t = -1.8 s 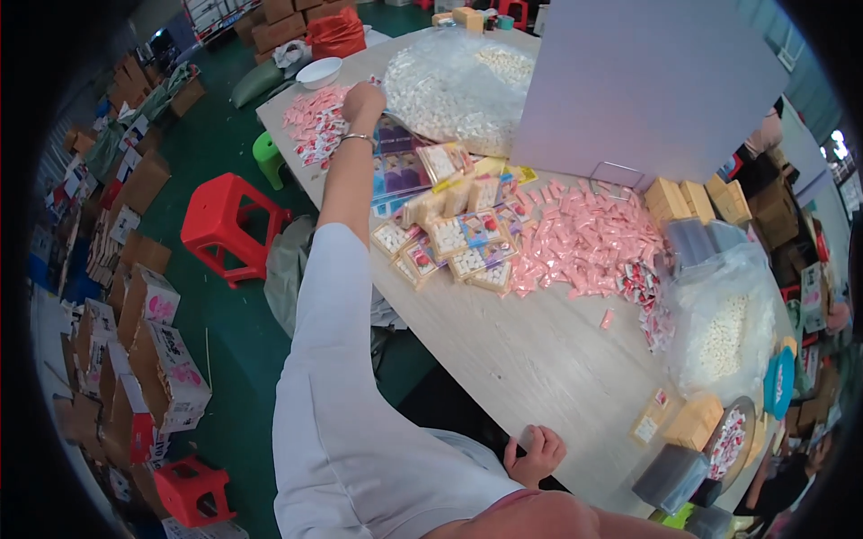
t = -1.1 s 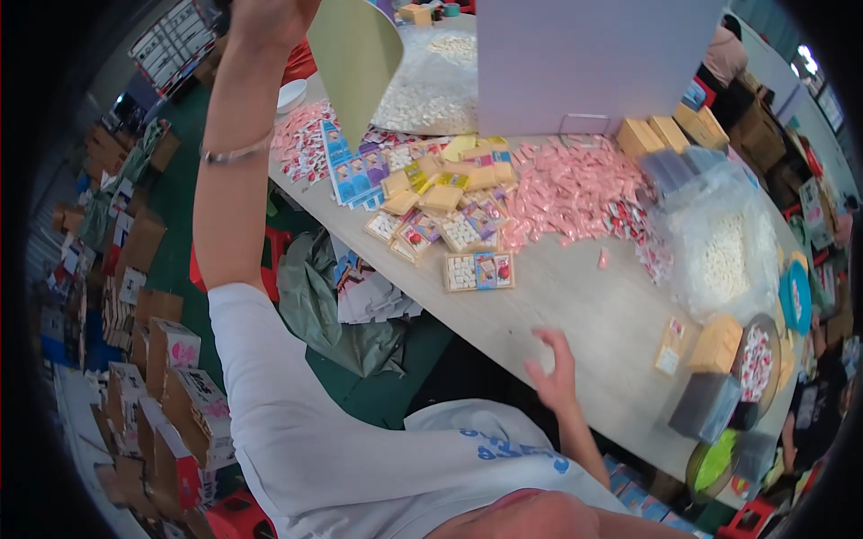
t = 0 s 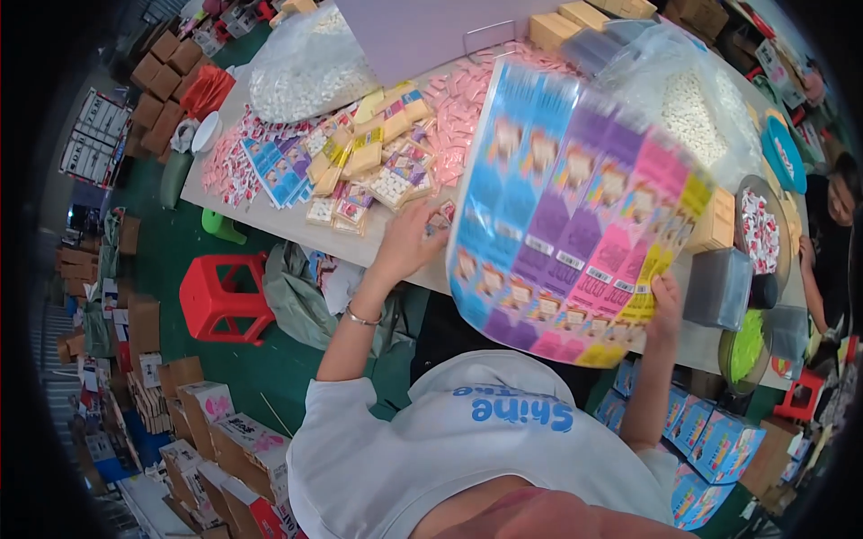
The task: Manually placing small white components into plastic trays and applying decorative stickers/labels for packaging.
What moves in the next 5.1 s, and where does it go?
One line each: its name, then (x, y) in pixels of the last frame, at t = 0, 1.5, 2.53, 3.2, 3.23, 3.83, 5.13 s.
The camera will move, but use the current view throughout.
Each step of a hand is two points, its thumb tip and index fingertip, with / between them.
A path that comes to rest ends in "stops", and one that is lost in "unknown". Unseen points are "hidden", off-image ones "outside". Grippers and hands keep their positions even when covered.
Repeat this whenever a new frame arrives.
colorful sticker sheet: (573, 222) (576, 245) (603, 321) (581, 318) (579, 316) (571, 314) (569, 319)
blue label sticker: (499, 151) (483, 152) hidden (525, 293) (524, 293) (515, 298) (511, 301)
left hand: (451, 237)/(445, 208) (452, 224)/(428, 179) (447, 253)/(449, 256) (524, 253)/(524, 255) (523, 253)/(523, 256) (521, 252)/(521, 255) (515, 253)/(518, 257)
right hand: (653, 276)/(646, 262) (644, 322)/(669, 281) (696, 340)/(698, 339) (555, 268)/(560, 256) (555, 268)/(559, 256) (535, 261)/(536, 247) (529, 270)/(527, 256)

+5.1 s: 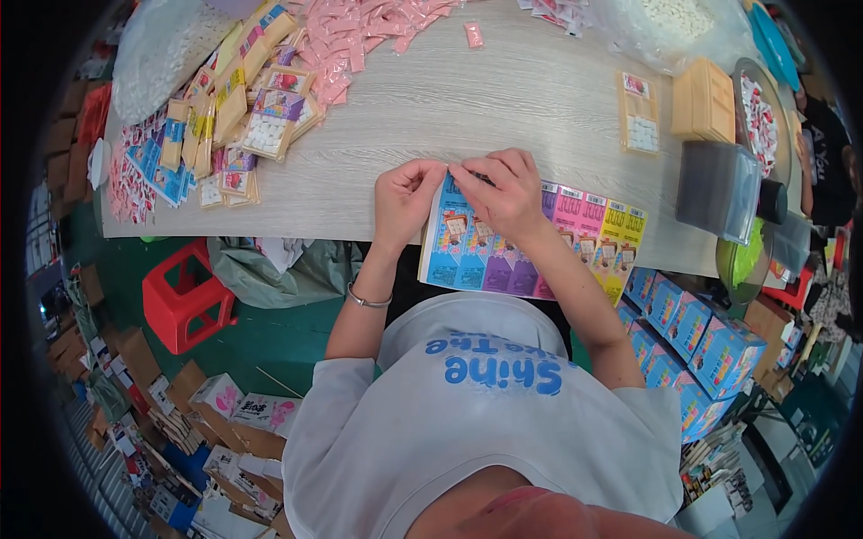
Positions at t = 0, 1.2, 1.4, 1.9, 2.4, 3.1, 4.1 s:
colorful sticker sheet: (530, 243) (522, 246) (524, 247) (510, 240) (495, 237) (545, 227) (519, 228)
filled candy tray with clear lid: (639, 112) (639, 112) (639, 112) (639, 112) (639, 112) (639, 112) (561, 83)
blue label sticker: (449, 232) (438, 233) (439, 235) (417, 257) (398, 214) (432, 218) (435, 220)
left hand: (441, 167)/(447, 170) (428, 177)/(430, 176) (434, 178)/(434, 178) (473, 170)/(464, 158) (542, 188)/(531, 183) (446, 164)/(436, 166) (417, 159)/(419, 162)
right hand: (464, 185)/(456, 171) (478, 192)/(486, 179) (478, 191)/(484, 185) (537, 188)/(542, 186) (567, 188)/(575, 191) (473, 175)/(486, 173) (543, 116)/(586, 93)

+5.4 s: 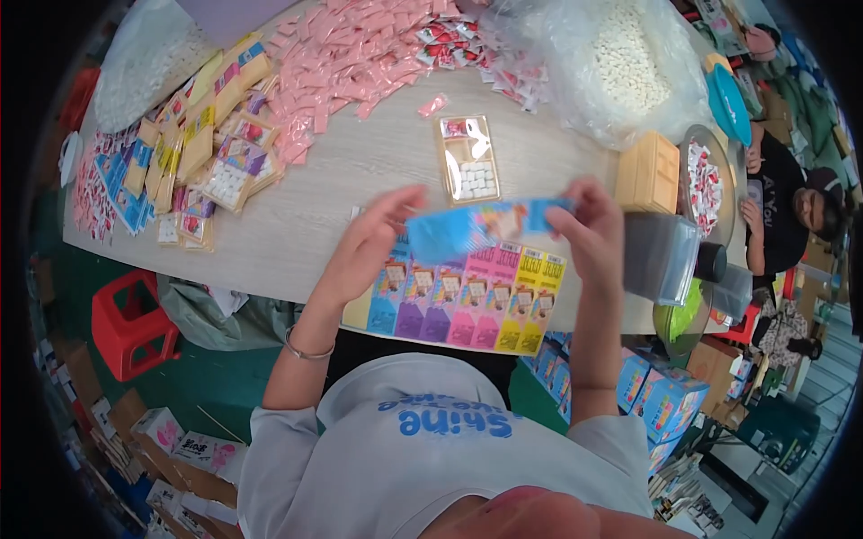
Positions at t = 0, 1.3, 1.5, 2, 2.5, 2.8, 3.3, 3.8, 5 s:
filled candy tray with clear lid: (468, 159) (468, 159) (468, 159) (481, 171) (490, 226) (456, 282) (445, 418) (233, 226) hidden
blue label sticker: (485, 226) (474, 150) (475, 152) (478, 162) (494, 223) (475, 290) (466, 406) (231, 222) hidden
left hand: (405, 209)/(396, 182) (461, 156)/(442, 152) (460, 157)/(441, 154) (469, 158)/(456, 142) (423, 217)/(398, 186) (438, 296)/(440, 269) (429, 395)/(442, 403) (218, 222)/(215, 187) (384, 257)/(391, 214)
right hand: (545, 215)/(566, 203) (487, 156)/(510, 144) (489, 158)/(512, 146) (506, 161)/(529, 142) (502, 231)/(502, 220) (470, 301)/(477, 284) (458, 411)/(454, 394) (494, 309)/(504, 299) (633, 153)/(635, 159)

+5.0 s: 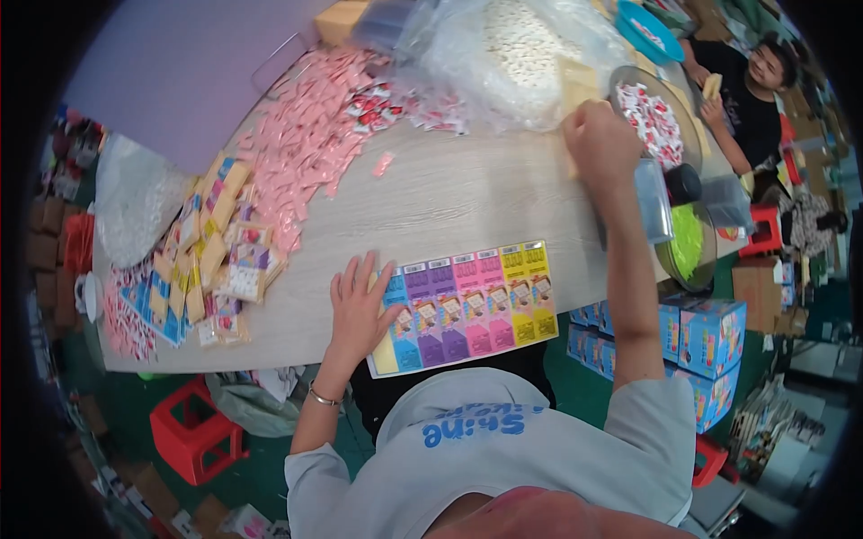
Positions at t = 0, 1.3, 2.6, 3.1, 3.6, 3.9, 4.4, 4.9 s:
beige compartment tray: (581, 105) (384, 221) (355, 207) (344, 220) stops
beige compartment tray: hidden (459, 167) (408, 206) (396, 210) (384, 206) (389, 206) (386, 216) (386, 216)
beige compartment tray: hidden hidden (464, 179) (452, 197) (438, 197) (443, 197) (435, 194) (428, 193)
beige compartment tray: hidden hidden hidden hidden (600, 103) (489, 188) (488, 189) (481, 189)
beige compartment tray: hidden hidden hidden hidden hidden hidden (600, 124) (525, 180)
left hand: (392, 300)/(385, 263) (375, 234)/(391, 199) (412, 223)/(409, 190) (462, 222)/(455, 188) (435, 217)/(439, 186) (443, 215)/(444, 185) (485, 208)/(488, 174) (475, 207)/(477, 174)
right hand: (560, 127)/(566, 130) (480, 187)/(492, 191) (475, 197)/(485, 200) (595, 128)/(608, 128) (590, 129)/(599, 134) (486, 200)/(493, 199) (598, 137)/(607, 139) (517, 196)/(527, 203)

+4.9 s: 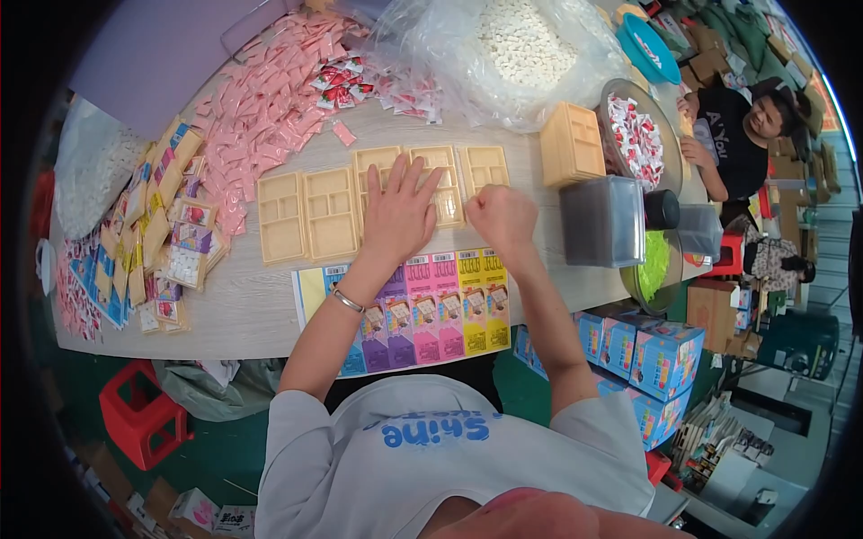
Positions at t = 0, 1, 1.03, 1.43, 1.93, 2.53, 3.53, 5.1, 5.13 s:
handful of white candies: hidden (519, 45) (519, 45) (536, 105) (491, 201) (493, 201) hidden (480, 210) (479, 210)
left hand: (428, 205)/(434, 169) (482, 217)/(477, 175) (483, 218)/(478, 175) (484, 230)/(472, 167) (483, 234)/(474, 173) (481, 220)/(474, 174) unknown
right hand: (475, 196)/(484, 205) (493, 37)/(514, 44) (499, 34)/(519, 44) (555, 72)/(544, 80) (511, 176)/(503, 188) (528, 182)/(516, 207) (524, 172)/(513, 186) (476, 221)/(476, 209) (472, 225)/(474, 213)

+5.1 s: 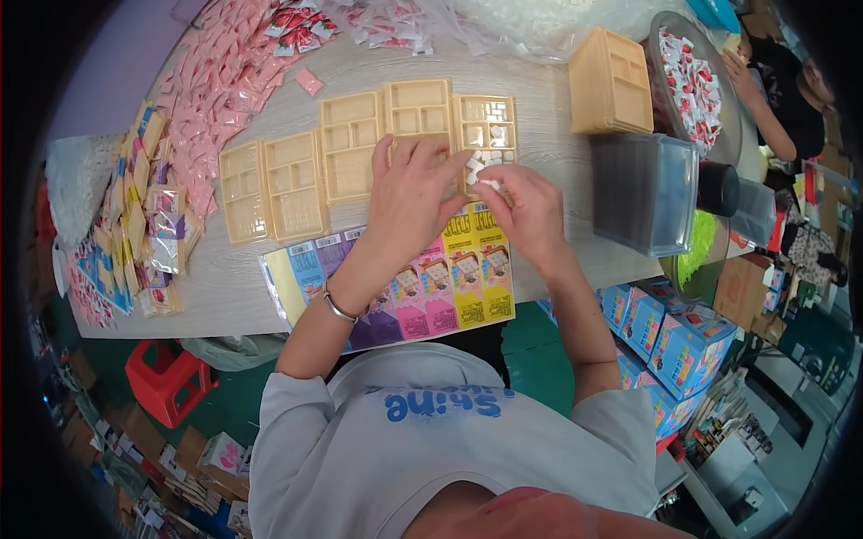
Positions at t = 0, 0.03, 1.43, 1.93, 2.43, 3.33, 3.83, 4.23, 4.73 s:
handful of white candies: hidden hidden hidden hidden hidden outside (438, 136) (420, 157) (437, 155)
left hand: (459, 195)/(468, 156) (459, 195)/(469, 155) (460, 210)/(467, 191) (470, 210)/(476, 169) (489, 229)/(480, 153) outside (394, 206)/(387, 185) (409, 179)/(403, 149) (435, 208)/(426, 146)
right hand: (484, 178)/(485, 163) (479, 183)/(481, 169) (477, 169)/(481, 164) (506, 130)/(508, 124) (550, 16)/(529, 22) outside (445, 89)/(437, 112) (455, 94)/(437, 118) (483, 134)/(472, 132)

